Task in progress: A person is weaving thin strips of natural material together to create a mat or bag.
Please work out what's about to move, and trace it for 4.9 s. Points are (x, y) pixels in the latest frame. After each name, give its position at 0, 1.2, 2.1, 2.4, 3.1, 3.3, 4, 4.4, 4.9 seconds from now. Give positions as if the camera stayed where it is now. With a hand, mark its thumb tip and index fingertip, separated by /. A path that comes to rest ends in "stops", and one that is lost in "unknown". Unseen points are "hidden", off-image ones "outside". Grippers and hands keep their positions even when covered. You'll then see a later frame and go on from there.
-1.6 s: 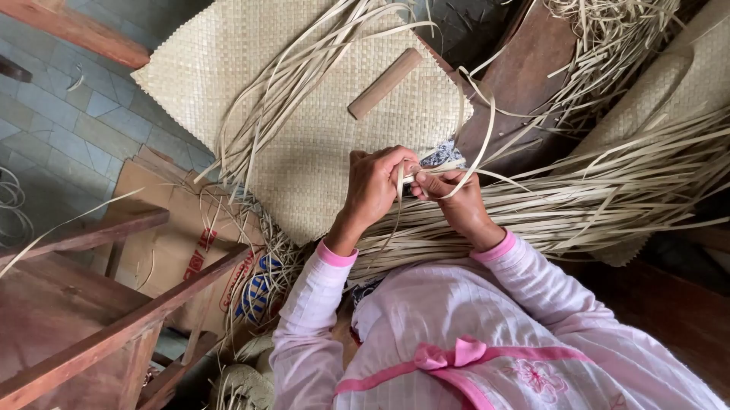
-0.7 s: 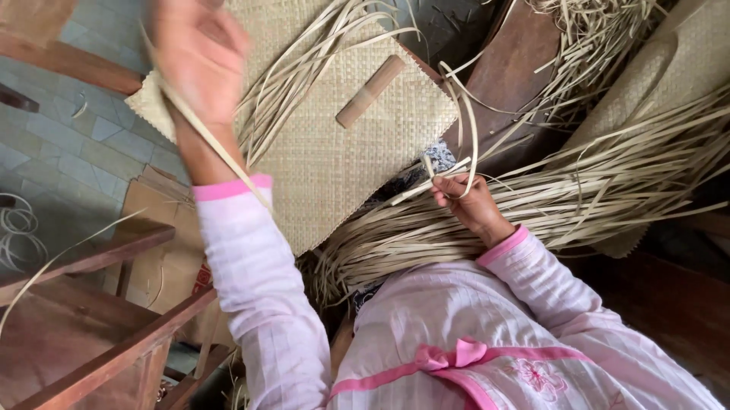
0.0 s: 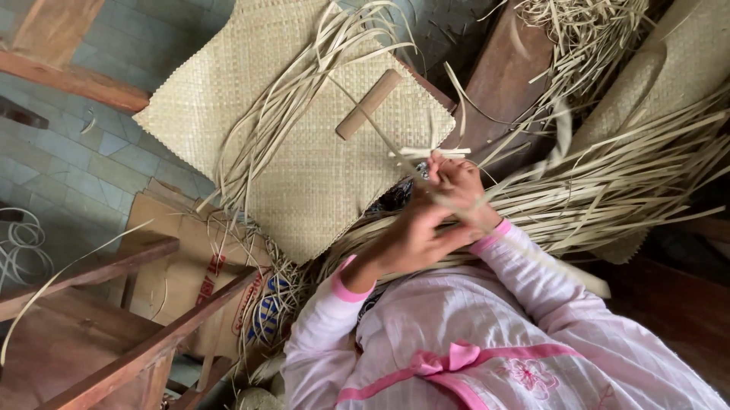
small bunch of interwoven straw strips: (435, 155) (433, 169) (427, 171) (428, 170) (421, 180) (412, 189) (407, 194) stops
left hand: (477, 231)/(479, 227) (427, 181)/(426, 175) (417, 181)/(416, 174) (410, 178)/(409, 171) (409, 182)/(412, 185) (403, 179)/(405, 184) (404, 180)/(408, 184) (396, 173)/(403, 177) (392, 173)/(398, 178)
right hand: (440, 159)/(432, 157) (437, 171)/(434, 163) (429, 169)/(425, 169) (432, 169)/(428, 172) (423, 179)/(420, 179) (416, 187)/(413, 186) (412, 194)/(409, 189) stops

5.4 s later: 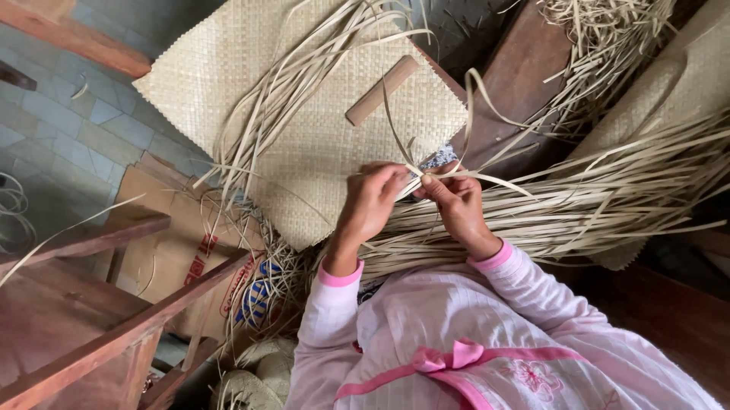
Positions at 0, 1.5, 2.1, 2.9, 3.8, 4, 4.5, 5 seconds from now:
left hand: (406, 177)/(410, 172) (408, 177)/(409, 176) (416, 172)/(415, 174) (415, 168)/(415, 170) (410, 171)/(408, 157) (416, 174)/(413, 170) stops
right hand: (426, 178)/(428, 178) (419, 179)/(427, 186) (421, 171)/(425, 184) (419, 178)/(416, 178) (417, 178)/(414, 182) (415, 179)/(413, 191) (410, 182)/(415, 204) (420, 183)/(419, 194)

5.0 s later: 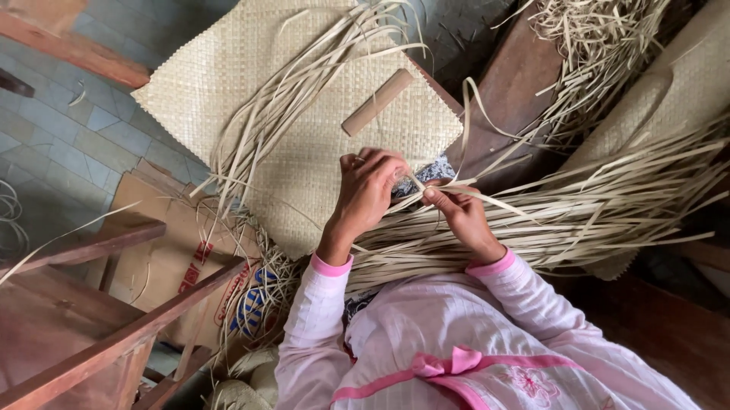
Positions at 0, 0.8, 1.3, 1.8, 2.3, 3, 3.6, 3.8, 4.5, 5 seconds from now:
left hand: (405, 172)/(407, 173) (407, 165)/(407, 173) (430, 173)/(428, 172) (410, 158)/(416, 157) (429, 177)/(431, 150) (425, 178)/(425, 179) (423, 170)/(419, 173) (424, 169)/(421, 172) (419, 182)/(417, 181) (424, 182)/(422, 186)
right hand: (418, 190)/(417, 200) (413, 195)/(419, 209) (432, 176)/(426, 188) (431, 181)/(424, 190) (427, 183)/(422, 189) (426, 183)/(420, 192) (419, 184)/(416, 194) (416, 182)/(414, 195) (422, 186)/(421, 195) (426, 183)/(426, 187)

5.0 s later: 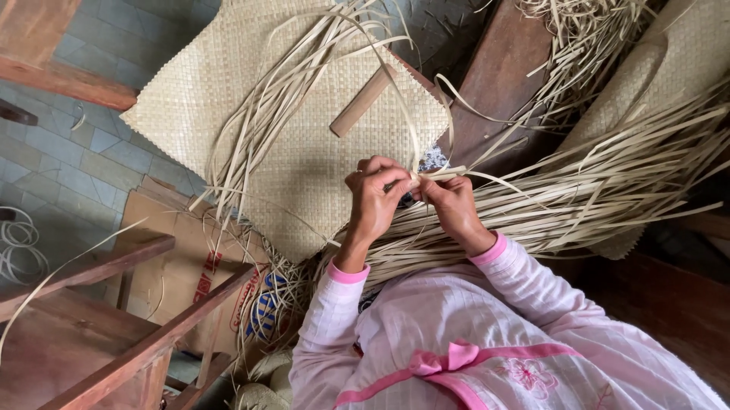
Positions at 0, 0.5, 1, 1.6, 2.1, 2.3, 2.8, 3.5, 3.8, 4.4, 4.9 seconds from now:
small bunch of interwoven straw strips: (416, 179) (418, 178) (424, 174) (452, 153) (516, 128) (559, 115) (458, 152) (423, 167) (420, 166) (417, 170) (411, 175)
left hand: (414, 179)/(411, 183) (410, 191)/(411, 199) (420, 183)/(410, 188) (403, 198)/(424, 185) (268, 217)/(265, 220) (166, 295)/(175, 288) (365, 229)/(368, 217) (410, 173)/(418, 167) (408, 169)/(416, 165) (410, 170)/(409, 173) (408, 175)/(404, 171)
right hand: (416, 180)/(417, 184) (425, 175)/(419, 180) (426, 179)/(425, 173) (452, 146)/(442, 160) (514, 127)/(512, 126) (556, 115)/(545, 123) (457, 147)/(455, 140) (420, 157)/(430, 200) (417, 169)/(415, 178) (412, 177)/(412, 179) (409, 177)/(415, 192)

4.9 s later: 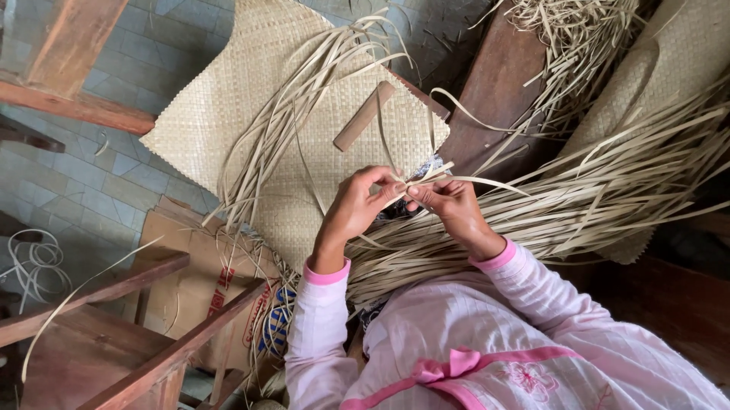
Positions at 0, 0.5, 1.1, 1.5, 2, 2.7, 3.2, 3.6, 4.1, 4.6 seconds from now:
small bunch of interwoven straw strips: (406, 186) (407, 183) (406, 182) (408, 186) (413, 187) (416, 192) (416, 187) (415, 190) (421, 189) (423, 185)
left hand: (404, 186)/(400, 183) (408, 179)/(410, 179) (404, 179)/(408, 178) (410, 191)/(409, 192) (419, 197)/(412, 208) (421, 197)/(419, 200) (423, 199)/(421, 199) (420, 198)/(418, 197) (424, 188)/(425, 186) (424, 185)/(424, 191)
right hand: (404, 188)/(411, 202) (404, 184)/(412, 191) (431, 185)/(432, 179) (423, 184)/(426, 180) (413, 180)/(415, 174) (430, 191)/(430, 189) (417, 182)/(426, 178) (446, 177)/(456, 165) (427, 189)/(430, 198) (431, 188)/(433, 200)

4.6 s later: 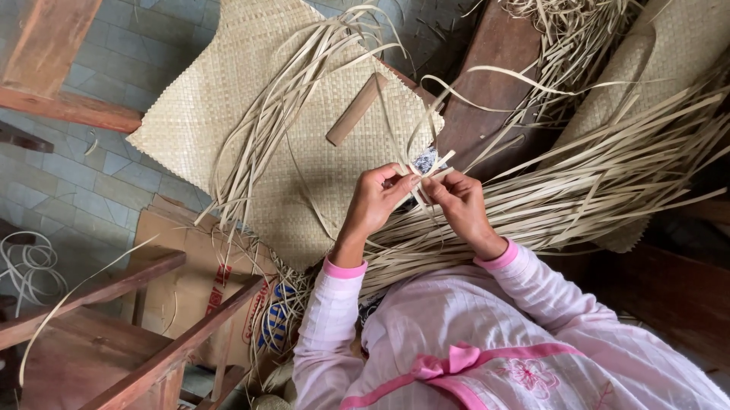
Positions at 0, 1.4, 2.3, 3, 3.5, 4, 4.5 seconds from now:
left hand: (418, 179)/(417, 185) (412, 173)/(409, 186) (411, 180)/(412, 179) (434, 202)/(416, 160) (416, 170)/(417, 172) (412, 170)/(415, 173) (414, 172)/(413, 176)
right hand: (424, 181)/(427, 194) (412, 185)/(414, 191) (418, 181)/(419, 189) (416, 183)/(420, 189) (413, 187)/(415, 188) (410, 192)/(415, 191) (416, 186)/(417, 190)

